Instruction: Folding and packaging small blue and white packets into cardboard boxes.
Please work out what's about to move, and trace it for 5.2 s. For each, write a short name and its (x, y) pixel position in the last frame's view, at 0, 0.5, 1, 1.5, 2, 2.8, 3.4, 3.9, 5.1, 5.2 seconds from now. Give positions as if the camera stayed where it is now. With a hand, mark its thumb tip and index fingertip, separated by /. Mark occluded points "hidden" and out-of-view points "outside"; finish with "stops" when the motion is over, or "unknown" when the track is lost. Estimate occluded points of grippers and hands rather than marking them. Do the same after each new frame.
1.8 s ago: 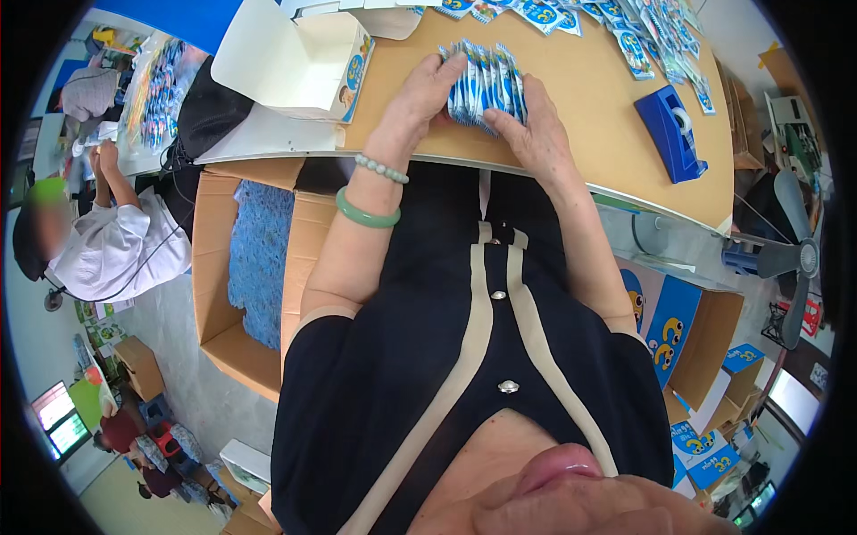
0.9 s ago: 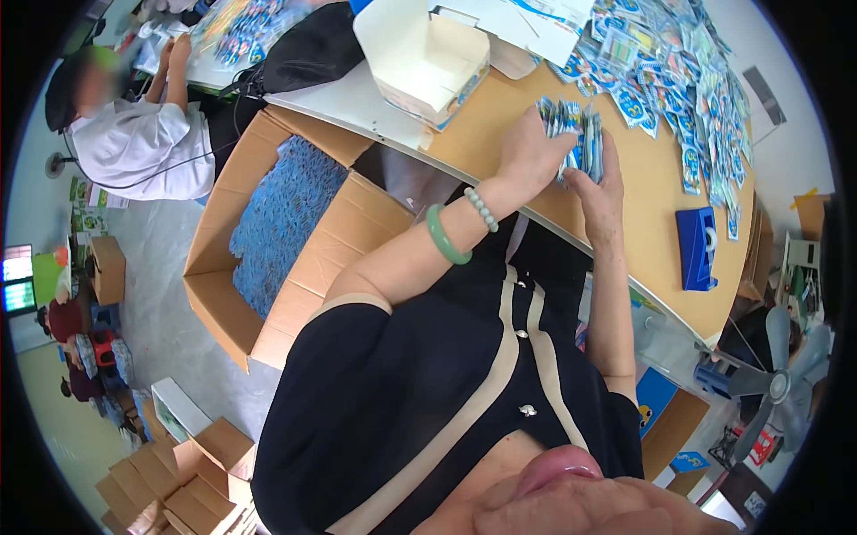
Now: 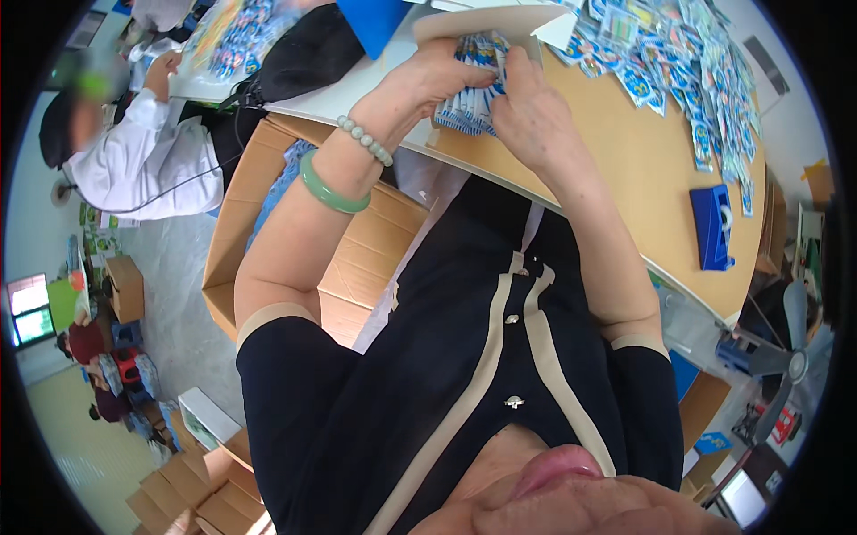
white and blue cardboard display box: (482, 74) (474, 78) (474, 78) (474, 78) (474, 78) (474, 78) (477, 77) (468, 62) stops
stack of blue and white packets: (474, 83) (475, 79) (463, 67) (468, 64) (476, 73) (477, 76) (477, 76) (467, 73) stops
left hand: (499, 76)/(498, 58) (480, 54)/(470, 61) (460, 35)/(439, 41) (455, 50)/(446, 41) (474, 84)/(481, 80) (463, 47)/(469, 38) (442, 56)/(447, 63) (457, 79)/(446, 58) (502, 131)/(502, 121) (521, 146)/(518, 132)
right hand: (504, 93)/(511, 61) (490, 59)/(505, 43) (475, 36)/(477, 34) (466, 88)/(489, 56) (504, 79)/(505, 74) (531, 75)/(546, 60) (516, 83)/(532, 78) (493, 75)/(508, 64) (579, 145)/(598, 119) (604, 152)/(624, 128)

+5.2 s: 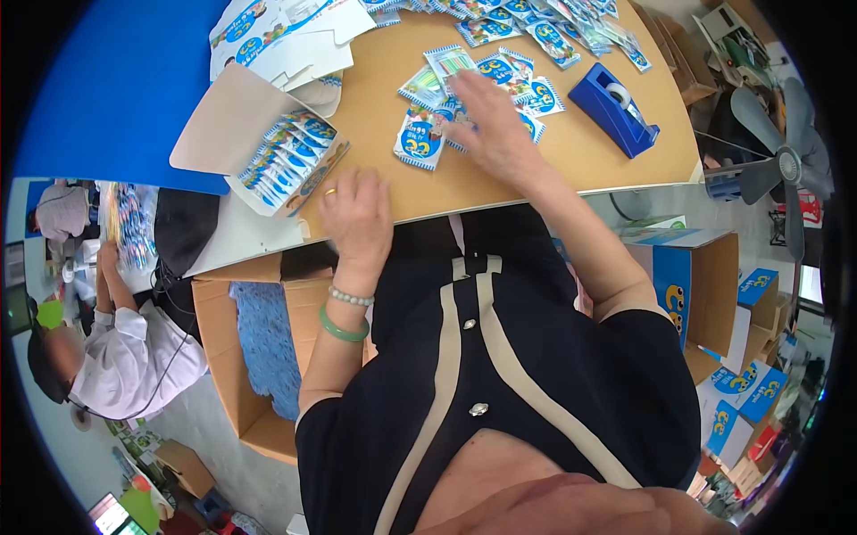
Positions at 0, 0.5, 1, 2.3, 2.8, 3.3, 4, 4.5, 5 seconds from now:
stack of blue and white packets: (420, 138) (418, 132) (405, 142) (400, 151) (389, 160) (389, 160) (389, 160) (393, 168) (400, 164)
blue tape dispenser: (613, 110) (623, 108) (649, 122) stops
handful of loose blue and white packets: (495, 91) (485, 97) (473, 103) (491, 109) stops
left hand: (377, 182)/(366, 173) (418, 153)/(392, 139) (404, 149)/(395, 138) (381, 139)/(403, 137) (390, 155)/(390, 143) unknown
right hand: (454, 128)/(457, 92) (565, 102)/(567, 79) (508, 114)/(517, 87) (414, 134)/(411, 136) (436, 58)/(424, 44) (561, 54)/(559, 40) (570, 152)/(560, 126) (414, 148)/(426, 133) (436, 150)/(435, 118)

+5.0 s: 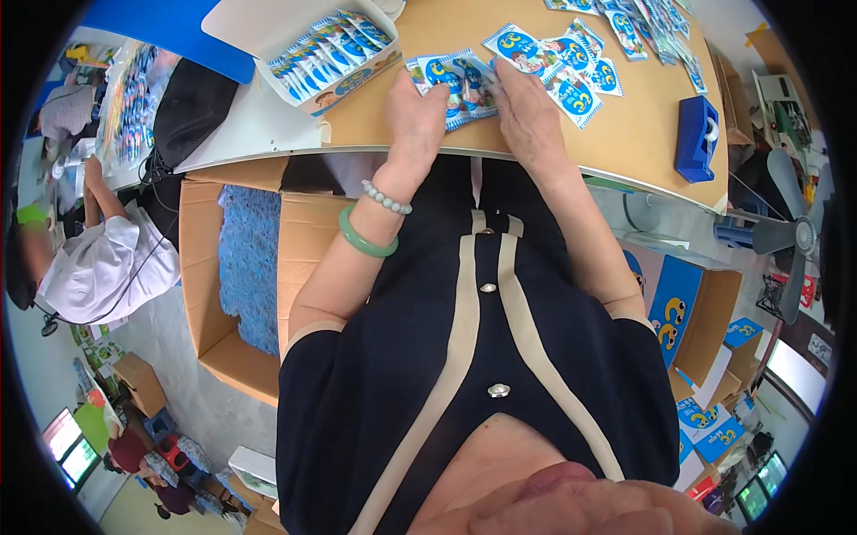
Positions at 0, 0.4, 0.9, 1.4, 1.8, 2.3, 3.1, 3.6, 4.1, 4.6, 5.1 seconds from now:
stack of blue and white packets: (451, 91) (427, 87) (428, 86) (442, 91) (441, 91) (442, 93) (450, 89) (438, 82) (446, 81) (452, 82) (454, 81)
handful of loose blue and white packets: (562, 64) (562, 64) (562, 64) (552, 58) (549, 70) (556, 64) (575, 68) (575, 68) (575, 68) (564, 57) (537, 41)
left hand: (446, 84)/(443, 68) (433, 82)/(428, 63) (445, 75)/(432, 66) (440, 82)/(423, 67) (437, 84)/(422, 66) (440, 85)/(426, 67) (445, 85)/(422, 67) (445, 67)/(428, 64) (458, 67)/(427, 60) (455, 73)/(421, 62) (457, 75)/(424, 65)
right hand: (493, 87)/(501, 57) (459, 113)/(461, 78) (451, 122)/(452, 85) (514, 68)/(528, 42) (580, 41)/(577, 32) (546, 67)/(531, 44) (478, 63)/(503, 62) (460, 110)/(474, 74) (464, 124)/(480, 78) (572, 74)/(582, 50) (540, 49)/(542, 38)

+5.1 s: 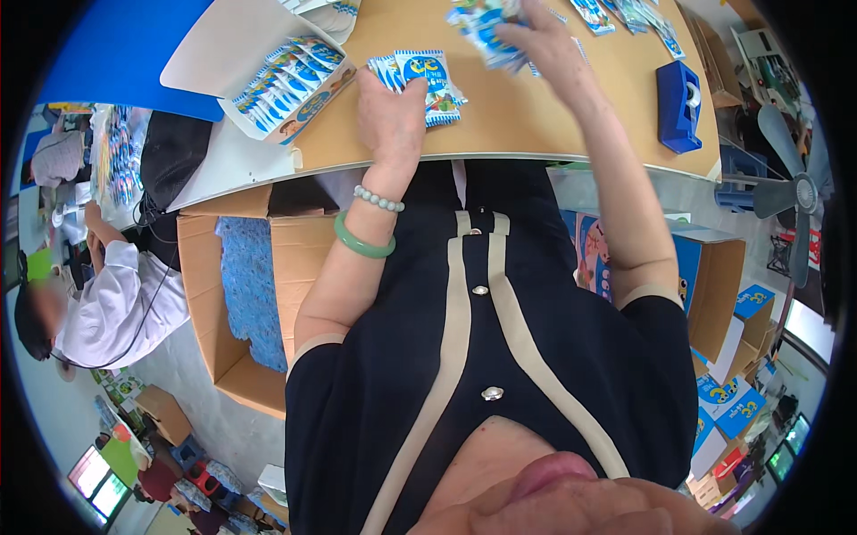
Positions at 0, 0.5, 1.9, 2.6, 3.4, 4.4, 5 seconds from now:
stack of blue and white packets: (418, 87) (419, 79) (436, 78) (440, 78) (432, 79) (436, 81) (439, 77)
small bunch of blue and white packets: hidden hidden hidden hidden hidden outside (513, 43)
left hand: (419, 80)/(386, 75) (433, 70)/(393, 71) (441, 78)/(396, 72) (444, 78)/(401, 71) (440, 73)/(394, 70) (443, 90)/(390, 69) (450, 85)/(395, 66)
right hand: (498, 40)/(500, 28) (448, 87)/(456, 73) (545, 25)/(552, 23) (570, 21)/(567, 16) (464, 69)/(471, 64) outside (538, 54)/(536, 36)

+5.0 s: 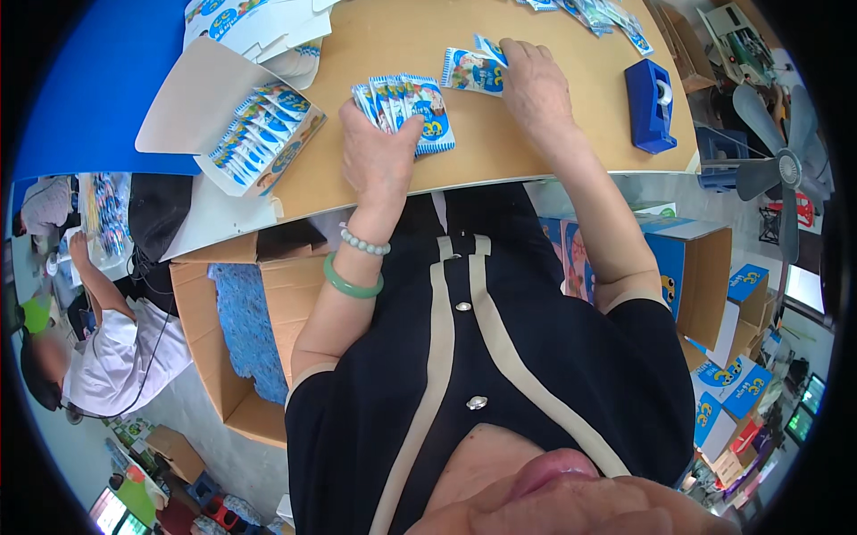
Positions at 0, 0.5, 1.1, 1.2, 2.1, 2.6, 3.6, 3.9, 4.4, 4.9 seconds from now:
stack of blue and white packets: (406, 114) (410, 111) (410, 111) (411, 109) (419, 114) (423, 108) stops
small bunch of blue and white packets: (477, 67) (450, 84) (439, 107) (436, 98) hidden hidden hidden hidden hidden hidden
small bunch of blue and white packets: hidden hidden hidden hidden outside (534, 66) (508, 68) (569, 64) (541, 84) (463, 104)
left hand: (417, 121)/(362, 107) (423, 118)/(370, 109) (420, 120)/(369, 109) (422, 118)/(370, 106) (426, 118)/(374, 104) (429, 115)/(376, 102) (435, 117)/(376, 104) (436, 116)/(378, 102) (433, 116)/(375, 105) (424, 108)/(373, 98)
right hand: (502, 75)/(499, 57) (462, 95)/(469, 89) (450, 147)/(449, 105) (446, 136)/(452, 93) outside (544, 97)/(542, 75) (512, 62)/(538, 55) (579, 41)/(574, 34) (539, 65)/(549, 60) (466, 98)/(484, 82)

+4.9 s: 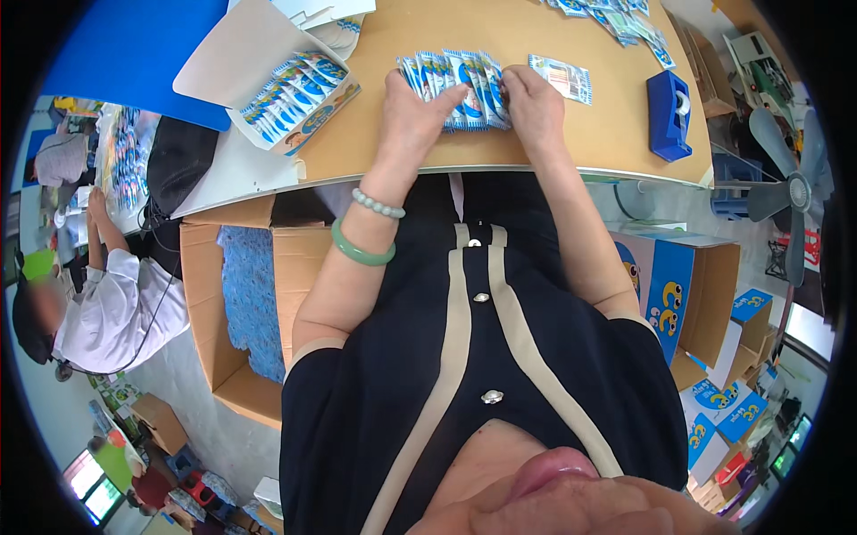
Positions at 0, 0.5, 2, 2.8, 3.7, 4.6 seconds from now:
white and blue cardboard display box: (285, 94) (285, 94) (285, 94) (289, 88) (325, 72) (439, 82)
stack of blue and white packets: (455, 90) (470, 82) (280, 88) (273, 92) (320, 77) (428, 103)
left hand: (455, 89)/(408, 75) (467, 80)/(433, 73) (306, 95)/(292, 80) (328, 85)/(332, 78) (289, 95)/(292, 92) (369, 89)/(363, 90)
right hand: (496, 85)/(514, 73) (486, 122)/(499, 73) (332, 75)/(316, 59) (353, 82)/(352, 66) (360, 58)/(358, 50) (428, 70)/(391, 67)

